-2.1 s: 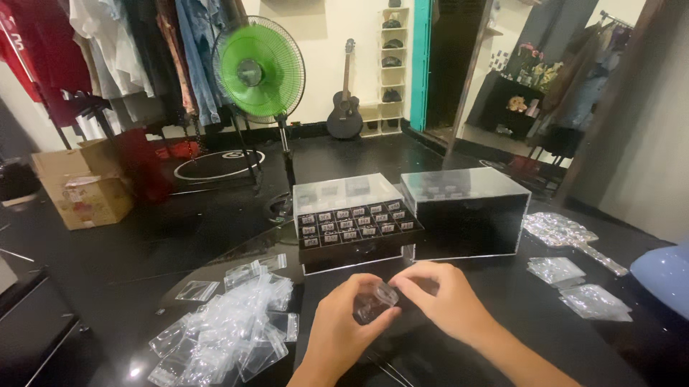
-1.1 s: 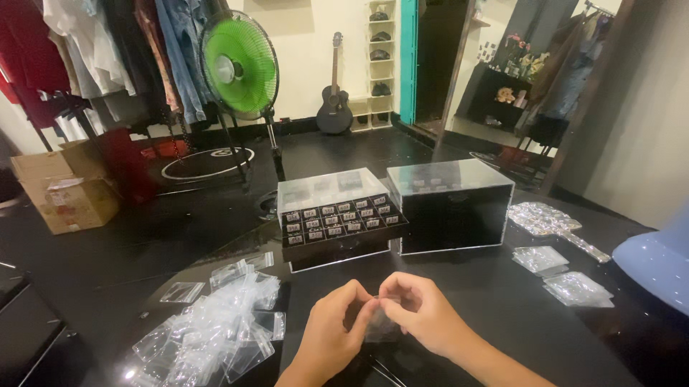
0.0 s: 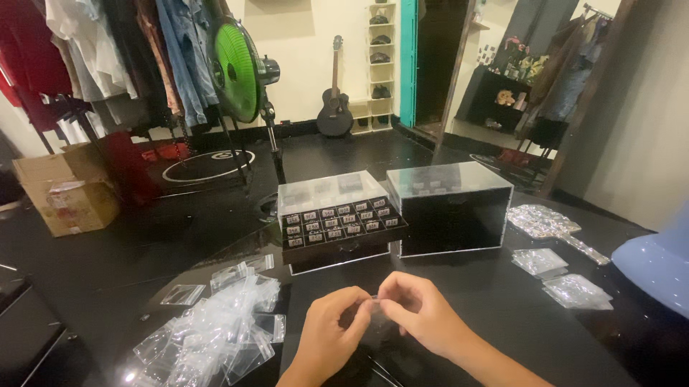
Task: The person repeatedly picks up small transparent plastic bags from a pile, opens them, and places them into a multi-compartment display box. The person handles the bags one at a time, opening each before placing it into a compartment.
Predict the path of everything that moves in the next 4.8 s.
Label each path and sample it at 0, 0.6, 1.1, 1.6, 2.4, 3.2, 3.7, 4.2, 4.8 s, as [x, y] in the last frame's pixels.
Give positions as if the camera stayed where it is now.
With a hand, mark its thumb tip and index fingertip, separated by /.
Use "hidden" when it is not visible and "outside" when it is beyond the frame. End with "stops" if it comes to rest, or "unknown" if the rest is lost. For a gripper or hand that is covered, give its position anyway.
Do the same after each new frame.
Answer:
small clear zip bag: [376, 320] [374, 320] [368, 320] [377, 329] [372, 322] [383, 316] [404, 299] [573, 286] hidden
left hand: [368, 305]/[371, 310] [361, 304]/[364, 318] [359, 300]/[359, 318] [375, 310]/[364, 330] [365, 300]/[359, 318] [376, 309]/[379, 312] [374, 304]/[378, 275] [369, 312]/[376, 301] [249, 310]/[234, 291]
right hand: [382, 305]/[382, 308] [383, 300]/[385, 311] [383, 302]/[388, 313] [383, 307]/[382, 313] [386, 300]/[382, 305] [384, 302]/[385, 313] [412, 284]/[408, 288] [584, 274]/[594, 283] [410, 316]/[413, 315]

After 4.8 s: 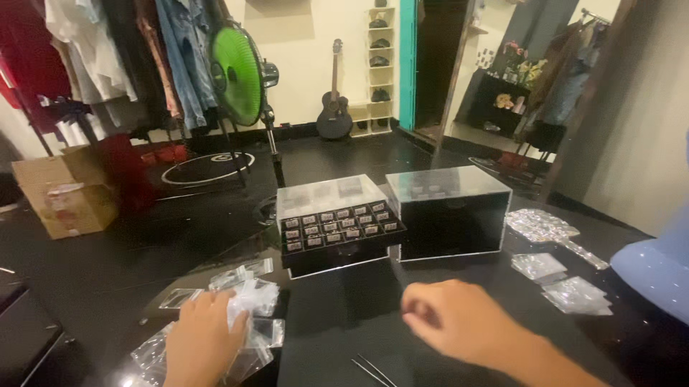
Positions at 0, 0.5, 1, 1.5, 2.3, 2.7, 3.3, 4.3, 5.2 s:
small clear zip bag: hidden hidden [387, 310] [387, 329] [384, 337] [388, 339] [377, 317] [368, 307] [391, 325]
left hand: [246, 314]/[231, 295] [214, 291]/[227, 276] [375, 291]/[391, 272] [385, 320]/[393, 314] [378, 312]/[393, 323] [389, 333]/[399, 320] [390, 327]/[384, 303] [384, 314]/[373, 295] [386, 314]/[382, 302]
right hand: [408, 321]/[411, 320] [398, 320]/[401, 329] [388, 310]/[381, 316] [395, 310]/[389, 292] [398, 318]/[391, 311] [393, 315]/[395, 315] [400, 282]/[396, 278] [352, 228]/[358, 234] [396, 302]/[386, 305]

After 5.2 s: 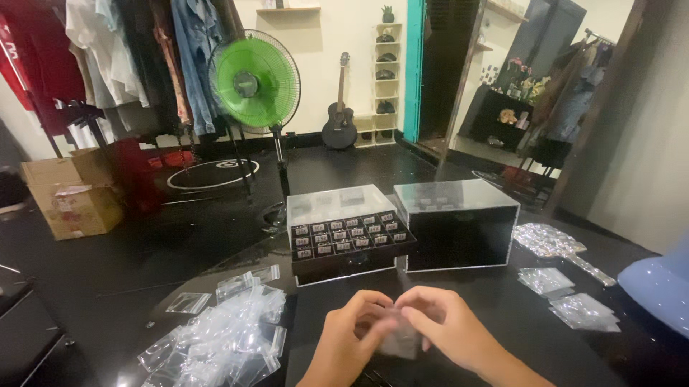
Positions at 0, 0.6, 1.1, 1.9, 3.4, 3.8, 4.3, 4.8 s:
small clear zip bag: [398, 334] [400, 350] [396, 343] [387, 342] [397, 351] [563, 269] [549, 276] hidden
left hand: [395, 324]/[390, 311] [390, 325]/[389, 335] [390, 326]/[389, 330] [384, 325]/[382, 331] [391, 325]/[380, 340] [380, 320]/[385, 318] [378, 324]/[384, 326] [276, 310]/[275, 325]
right hand: [404, 312]/[393, 314] [398, 326]/[400, 335] [400, 322]/[402, 330] [401, 322]/[403, 333] [400, 331]/[405, 342] [553, 253]/[554, 261] [548, 275]/[562, 274] [454, 328]/[463, 337]

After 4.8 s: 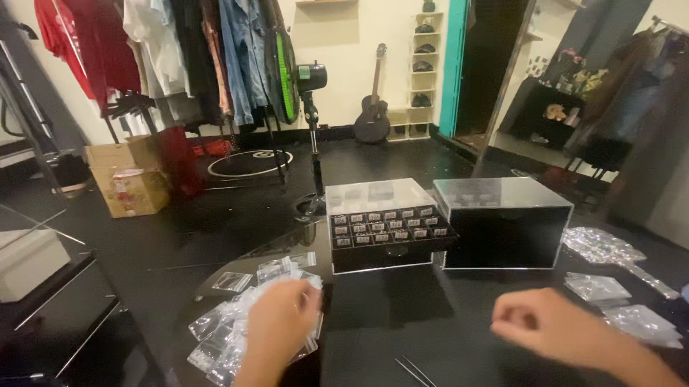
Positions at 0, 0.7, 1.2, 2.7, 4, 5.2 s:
small clear zip bag: hidden [374, 326] [418, 322] [426, 327] [417, 322] [401, 302]
left hand: [314, 296]/[313, 310] [361, 319]/[354, 318] [418, 314]/[418, 302] [438, 343]/[435, 312] [424, 331]/[422, 310] [414, 312]/[400, 297]
right hand: [493, 330]/[503, 339] [413, 341]/[402, 328] [438, 321]/[440, 333] [443, 327]/[448, 334] [403, 227]/[403, 231] [409, 265]/[415, 272]

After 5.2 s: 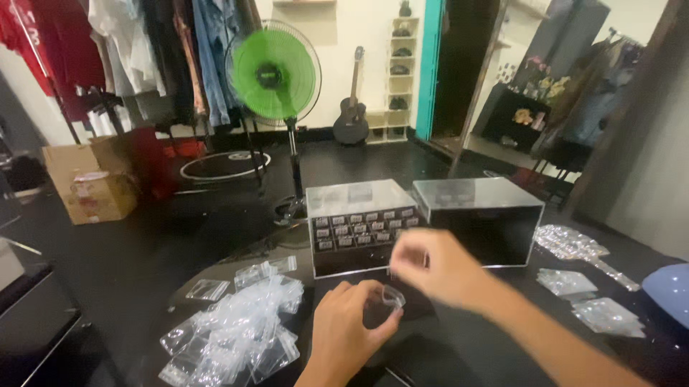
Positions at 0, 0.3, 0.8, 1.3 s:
small clear zip bag: [384, 303] [385, 313] [406, 339] [410, 345]
left hand: [397, 313]/[384, 299] [402, 320]/[388, 306] [402, 321]/[400, 327] [406, 336]/[401, 337]
right hand: [392, 266]/[398, 273] [398, 300]/[397, 312] [413, 328]/[415, 332] [413, 331]/[416, 340]

